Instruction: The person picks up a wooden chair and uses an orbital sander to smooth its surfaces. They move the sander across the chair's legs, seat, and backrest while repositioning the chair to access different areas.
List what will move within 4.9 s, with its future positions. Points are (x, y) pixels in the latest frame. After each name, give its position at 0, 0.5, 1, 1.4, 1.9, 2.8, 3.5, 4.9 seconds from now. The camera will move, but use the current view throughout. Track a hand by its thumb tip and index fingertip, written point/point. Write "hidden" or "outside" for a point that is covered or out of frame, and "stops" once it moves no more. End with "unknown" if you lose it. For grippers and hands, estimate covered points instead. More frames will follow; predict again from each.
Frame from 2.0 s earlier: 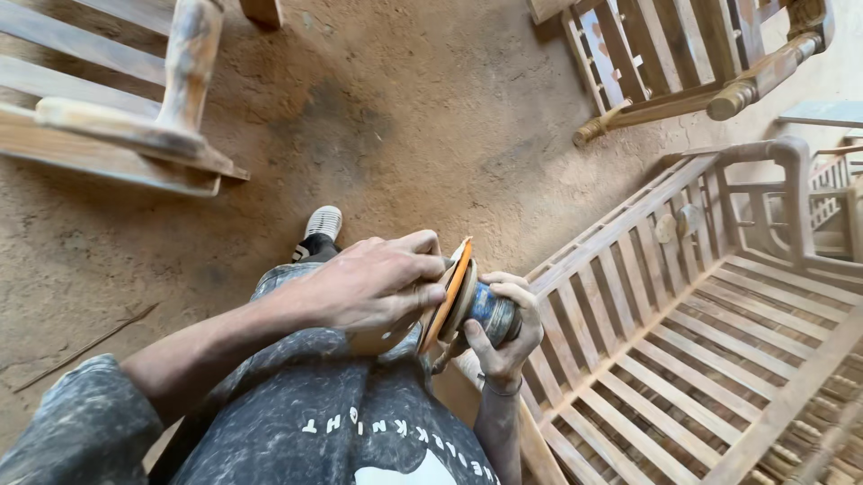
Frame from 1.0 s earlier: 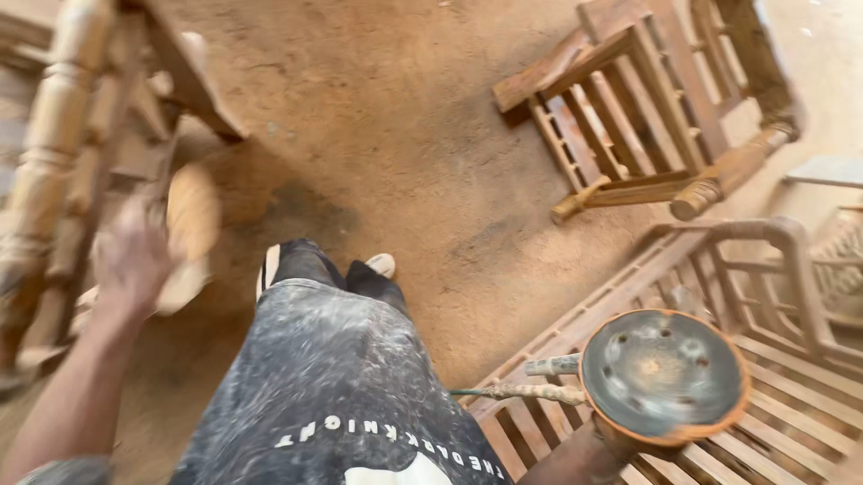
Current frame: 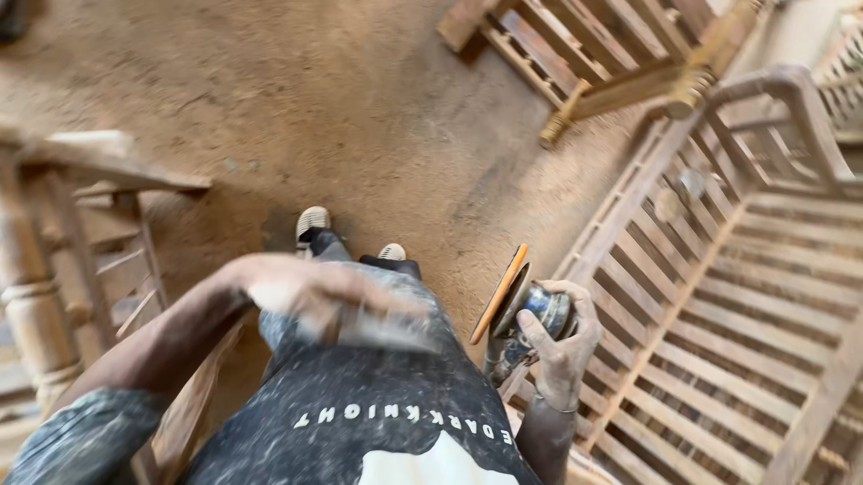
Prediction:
orbital sander with orange pad: (526, 307) (512, 359) (507, 349) (505, 314) (466, 279) (454, 260) (459, 261) (467, 285)
yellow sanding disc with printed grey back: (384, 331) (365, 389) (401, 273) (433, 241) (424, 240) (432, 223) (437, 221) hidden
left hand: (319, 341)/(422, 313) (294, 413)/(424, 393) (374, 214)/(453, 237) (387, 183)/(476, 196) (403, 202)/(489, 213) (408, 187)/(490, 201) (415, 198)/(492, 201) (423, 199)/(496, 180)
right hand: (524, 313)/(549, 286) (510, 359)/(532, 350) (525, 344)/(522, 336) (494, 343)/(535, 306) (455, 309)/(488, 268) (446, 289)/(478, 249) (448, 291)/(481, 248) (463, 318)/(495, 273)

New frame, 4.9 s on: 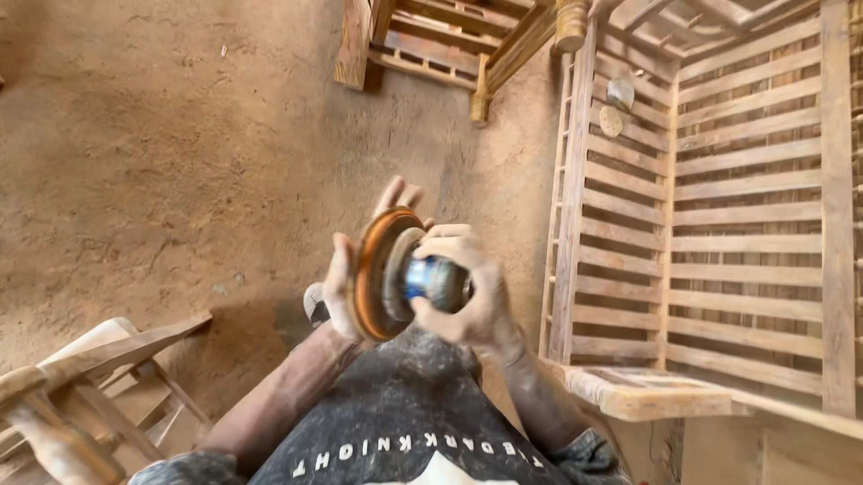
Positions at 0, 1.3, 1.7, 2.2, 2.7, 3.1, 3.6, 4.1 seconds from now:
orbital sander with orange pad: (411, 276) (384, 82) outside outside outside outside outside hidden
left hand: (326, 230)/(390, 180) (336, 40)/(385, 72) (195, 15)/(213, 32) outside outside outside outside outside
right hand: (423, 304)/(426, 254) (387, 95)/(394, 66) outside outside outside outside outside unknown

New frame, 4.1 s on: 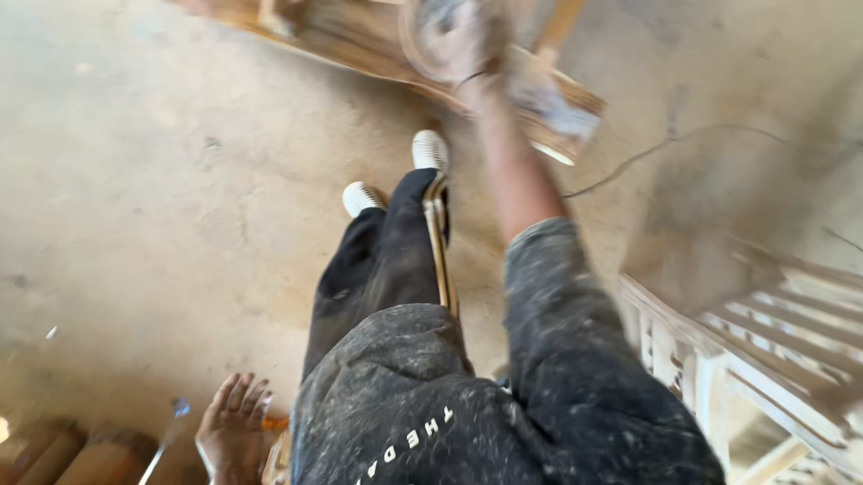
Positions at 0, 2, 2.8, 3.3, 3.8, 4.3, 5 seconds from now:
orbital sander with orange pad: hidden (448, 38) (512, 114) (541, 148) (533, 161) (532, 174) (531, 191)
varnished wooden chair: (391, 47) outside outside outside outside (402, 1) outside
left hand: (220, 380)/(244, 358) outside outside outside outside outside outside

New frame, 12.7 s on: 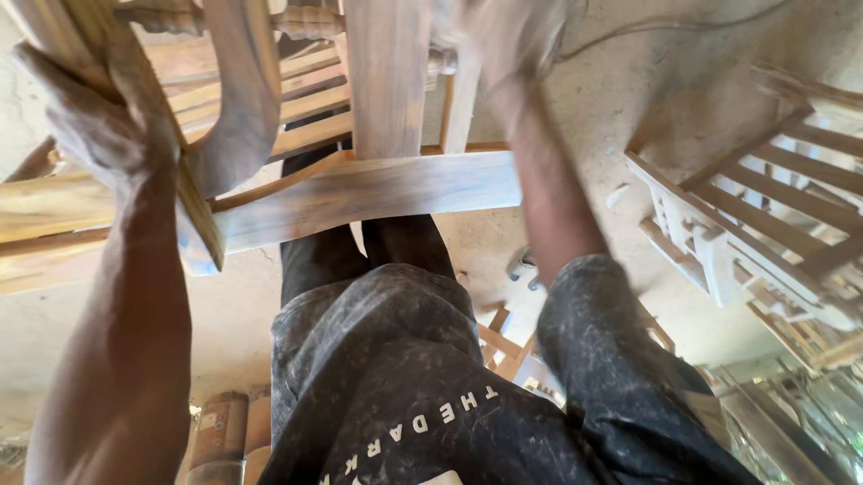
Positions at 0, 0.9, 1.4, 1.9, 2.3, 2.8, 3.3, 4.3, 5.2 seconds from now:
orbital sander with orange pad: (488, 16) outside outside outside outside outside outside outside outside
varnished wooden chair: (263, 128) outside outside (221, 0) outside outside outside outside outside
left hand: (105, 30)/outside outside outside outside outside outside outside outside outside
right hand: (460, 31)/outside outside outside unknown

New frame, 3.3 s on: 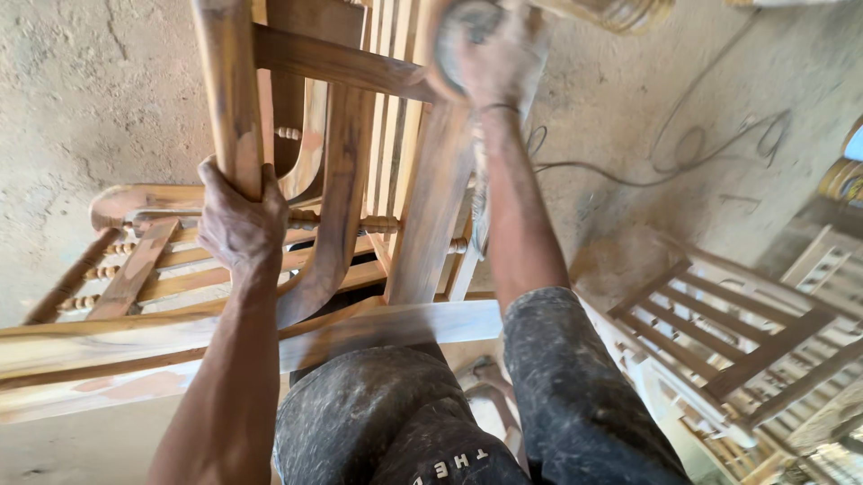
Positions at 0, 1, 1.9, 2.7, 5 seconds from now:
orbital sander with orange pad: (467, 43) (447, 50) (445, 173) (445, 133) hidden
varnished wooden chair: (330, 202) (331, 206) (319, 210) (312, 232) (312, 219)
left hand: (265, 139)/(213, 141) (261, 153)/(210, 143) (267, 144)/(209, 131) (274, 156)/(208, 111) (260, 109)/(219, 121)
right hand: (456, 14)/outside (436, 32)/(478, 17) (443, 162)/(466, 144) (439, 134)/(467, 96) unknown

